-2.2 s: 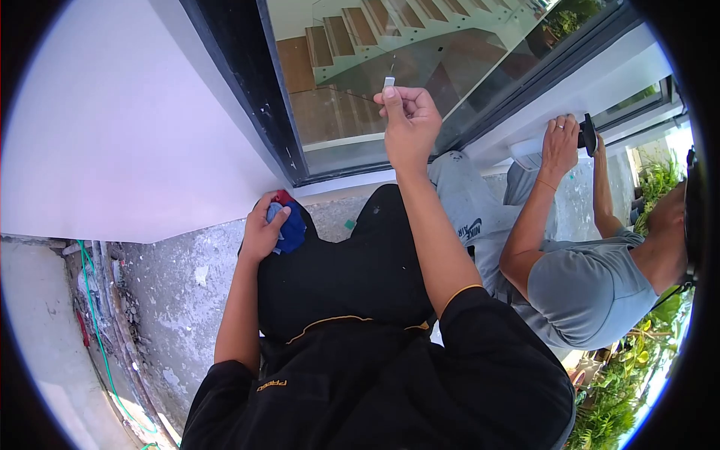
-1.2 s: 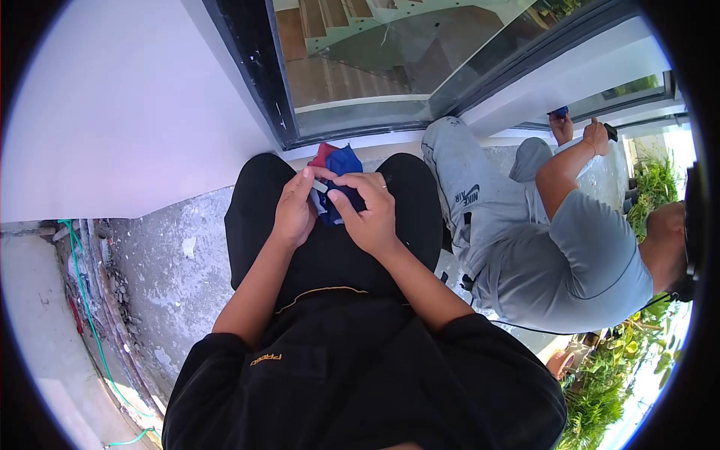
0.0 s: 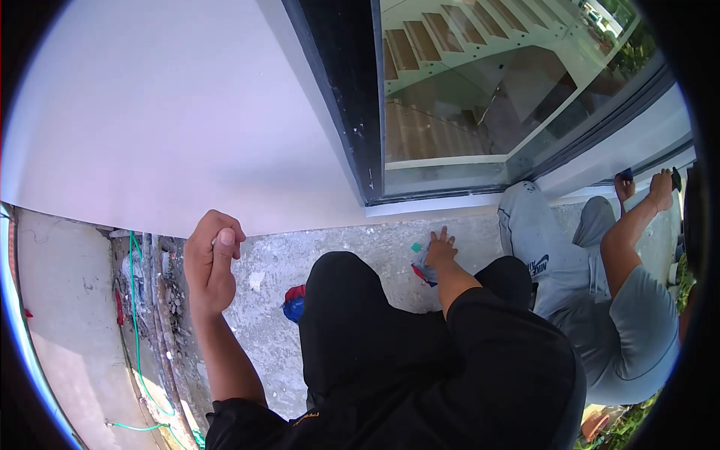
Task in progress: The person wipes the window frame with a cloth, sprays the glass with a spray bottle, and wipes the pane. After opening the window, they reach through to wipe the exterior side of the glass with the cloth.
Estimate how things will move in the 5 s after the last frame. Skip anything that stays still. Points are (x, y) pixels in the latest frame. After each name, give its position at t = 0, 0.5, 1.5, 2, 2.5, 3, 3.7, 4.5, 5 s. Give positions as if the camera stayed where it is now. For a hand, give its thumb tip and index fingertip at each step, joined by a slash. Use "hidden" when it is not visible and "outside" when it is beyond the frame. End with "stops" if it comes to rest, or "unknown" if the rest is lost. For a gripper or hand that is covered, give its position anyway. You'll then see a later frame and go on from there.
light blue cloth with red and dark blue layers: (425, 268) (419, 252) (510, 160) (638, 119) (615, 123) (633, 171) (400, 251) (399, 255) (409, 256)
white spray bottle with black trigger: (620, 198) (620, 198) (620, 198) (620, 198) (656, 174) (621, 217) (433, 300) (479, 264) (530, 229)
left hand: (230, 227)/(238, 241) (183, 221)/(226, 235) (453, 165)/(437, 168) (548, 98)/(543, 79) (506, 111)/(508, 93) (513, 137)/(490, 123) (385, 240)/(405, 232) (399, 251)/(407, 256) (404, 249)/(410, 253)
right hand: (432, 253)/(434, 236) (399, 215)/(398, 205) (481, 141)/(491, 152) (680, 180)/(682, 198) (657, 167)/(666, 159) (634, 219)/(647, 203) (459, 272)/(514, 230) (513, 242)/(510, 224) (548, 215)/(555, 196)

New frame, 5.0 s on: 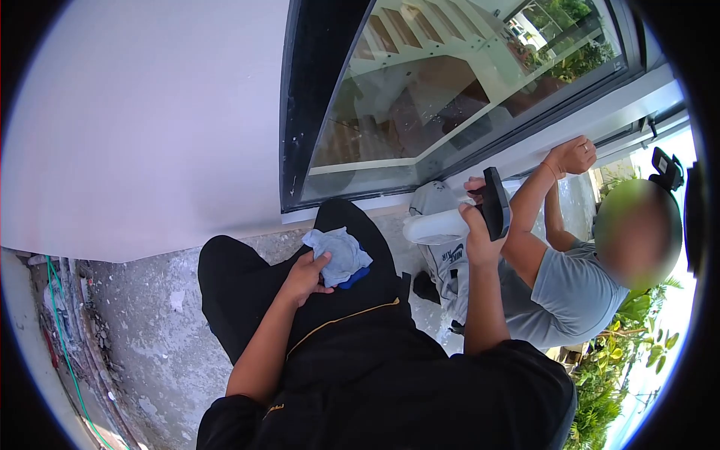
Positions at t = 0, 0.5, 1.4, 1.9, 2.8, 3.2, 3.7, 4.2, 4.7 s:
white spray bottle with black trigger: (452, 222) (468, 224) (471, 215) (447, 224) (410, 252) (432, 237) (538, 164) (562, 160) (435, 173)
right hand: (468, 208)/(473, 192) (481, 207)/(483, 196) (477, 174)/(480, 167) (465, 176)/(463, 183) (392, 214)/(401, 212) (444, 199)/(452, 198) (580, 130)/(577, 133) (612, 121)/(586, 117) (430, 136)/(450, 104)

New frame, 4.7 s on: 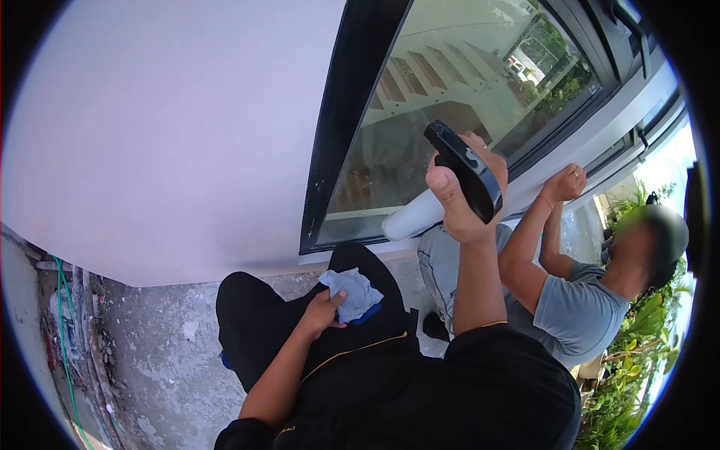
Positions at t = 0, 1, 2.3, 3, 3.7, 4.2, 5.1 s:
light blue cloth with red and dark blue layers: (353, 295) (352, 294) (353, 295) (353, 290) (507, 171) (542, 51) (462, 52)
white spray bottle with black trigger: (425, 206) (379, 271) (431, 228) (411, 299) (416, 304) stops
small metal scraper blade: hidden hidden hidden hidden (353, 248) (308, 283) (303, 283)
left hand: (345, 291)/(347, 294) (345, 290)/(347, 294) (344, 290)/(347, 295) (341, 293)/(344, 288) (381, 240)/(378, 231) (319, 280)/(319, 283) (313, 276)/(310, 277)
right hand: (421, 179)/(438, 154) (357, 256)/(375, 251) (456, 193)/(453, 191) (399, 298)/(413, 285) (505, 180)/(524, 159) (519, 49)/(543, 28) (448, 60)/(458, 20)

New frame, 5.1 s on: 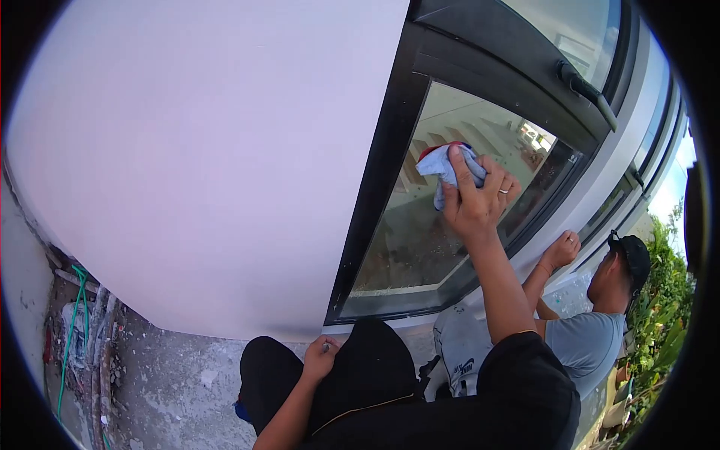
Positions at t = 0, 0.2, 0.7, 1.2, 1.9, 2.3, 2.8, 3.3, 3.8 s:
light blue cloth with red and dark blue layers: (448, 169) (425, 129) (451, 122) (456, 116) (481, 184) (363, 365) (363, 371) (372, 383) (506, 256)
small metal scraper blade: (326, 346) (328, 345) (325, 344) (325, 343) (347, 330) (437, 104) (432, 91) (438, 79) (458, 91)
left hand: (335, 341)/(333, 342) (337, 345)/(334, 346) (336, 341)/(333, 341) (336, 339)/(333, 339) (359, 324)/(355, 323) (454, 102)/(447, 90) (449, 99)/(442, 88) (456, 98)/(444, 89) (463, 103)/(464, 102)
right hand: (439, 174)/(444, 145) (425, 147)/(430, 110) (456, 132)/(457, 104) (461, 118)/(461, 89) (492, 179)/(494, 162) (361, 361)/(361, 355) (365, 369)/(363, 361) (374, 381)/(372, 372) (515, 256)/(514, 245)

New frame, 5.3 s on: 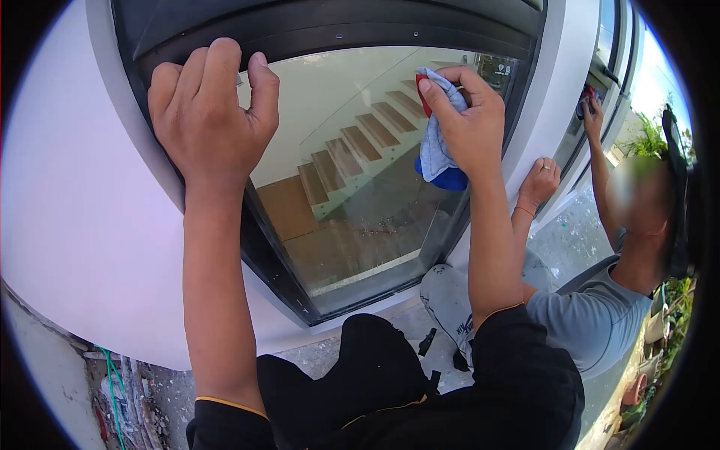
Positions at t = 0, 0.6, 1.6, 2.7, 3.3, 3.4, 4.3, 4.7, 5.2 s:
light blue cloth with red and dark blue layers: (440, 133) (437, 127) (423, 109) (463, 137) (464, 146) (493, 108) (387, 211) (445, 137) (478, 122)
small metal scraper blade: (240, 79) (239, 78) (240, 82) (224, 137) (238, 154) (244, 157) (261, 158) (263, 166) (265, 170)
left hand: (250, 58)/(238, 70) (250, 55)/(239, 72) (253, 56)/(244, 73) (258, 107)/(245, 121) (264, 120)/(261, 140) (268, 125)/(263, 144) (288, 121)/(275, 141) (281, 127)/(274, 143) (283, 135)/(278, 150)
right hand: (427, 83)/(432, 79) (425, 84)/(431, 74) (419, 69)/(433, 55) (403, 134)/(432, 103) (438, 142)/(464, 111) (481, 91)/(509, 73) (347, 246)/(364, 199) (417, 117)/(468, 84) (466, 101)/(508, 81)

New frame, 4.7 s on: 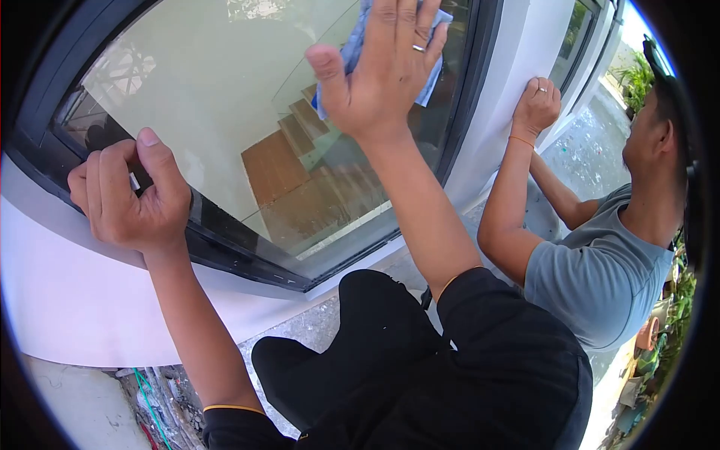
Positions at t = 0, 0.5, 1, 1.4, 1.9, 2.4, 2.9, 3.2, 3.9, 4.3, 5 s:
light blue cloth with red and dark blue layers: (377, 56) (434, 30) (318, 193) (274, 218) (256, 210) (174, 187) (191, 217) (195, 232) (234, 249) (360, 234) (340, 215)
small metal scraper blade: (134, 181) (137, 185) (140, 187) (130, 204) (159, 245) (191, 326) (234, 359) (206, 366) hidden hidden hidden
left hand: (138, 127)/(141, 147) (142, 135)/(147, 153) (134, 143)/(141, 158) (127, 156)/(134, 174) (168, 207)/(167, 216) (199, 313)/(194, 298) (245, 341)/(239, 341) (214, 347)/(207, 346) (87, 270)/(72, 277) (100, 230)/(67, 250) (121, 194)/(75, 225)
right hand: (321, 39)/outside (406, 2)/outside (304, 213)/(284, 195) (252, 238)/(241, 207) (231, 227)/(216, 192) (154, 154)/(148, 89) (170, 224)/(157, 181) (185, 254)/(163, 236) (216, 266)/(213, 243) (345, 228)/(384, 218) (333, 213)/(368, 197)

